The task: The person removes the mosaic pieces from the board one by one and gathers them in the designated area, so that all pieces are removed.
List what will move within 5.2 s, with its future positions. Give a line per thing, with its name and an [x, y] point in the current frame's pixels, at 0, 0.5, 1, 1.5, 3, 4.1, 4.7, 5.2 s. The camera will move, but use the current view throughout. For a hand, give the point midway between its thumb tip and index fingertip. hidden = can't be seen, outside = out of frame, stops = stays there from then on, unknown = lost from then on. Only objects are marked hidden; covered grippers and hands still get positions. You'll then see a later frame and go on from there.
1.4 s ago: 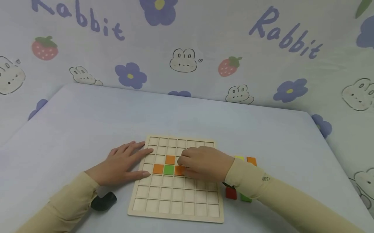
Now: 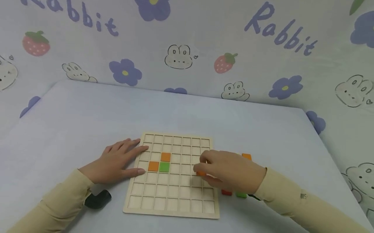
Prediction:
orange square tile: [201, 172] [228, 204] [229, 208] stops
orange square tile: [165, 157] [165, 157] [165, 157] [165, 157] [166, 157] [245, 211] stops
right hand: [203, 169] [230, 201] [230, 205] [212, 170] [170, 155] [245, 210] [239, 204] [195, 173]

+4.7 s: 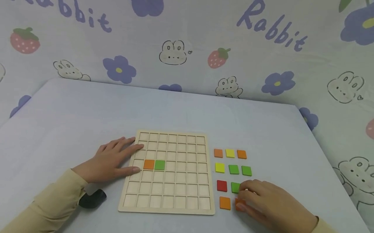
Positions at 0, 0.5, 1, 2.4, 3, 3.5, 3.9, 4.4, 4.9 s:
green square tile: [160, 165] [160, 165] [159, 164] [197, 150] [247, 152] [252, 155] stops
right hand: [234, 197] [191, 168] [164, 160] [197, 150] [247, 153] [251, 155] [241, 150] [188, 152] [158, 158]

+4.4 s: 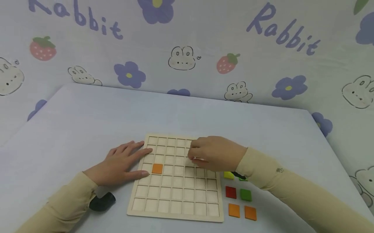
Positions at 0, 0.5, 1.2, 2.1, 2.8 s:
orange square tile: [157, 169] [157, 168] [157, 167] [167, 167] [209, 157]
right hand: [196, 157] [166, 163] [162, 163] [169, 160] [207, 154]

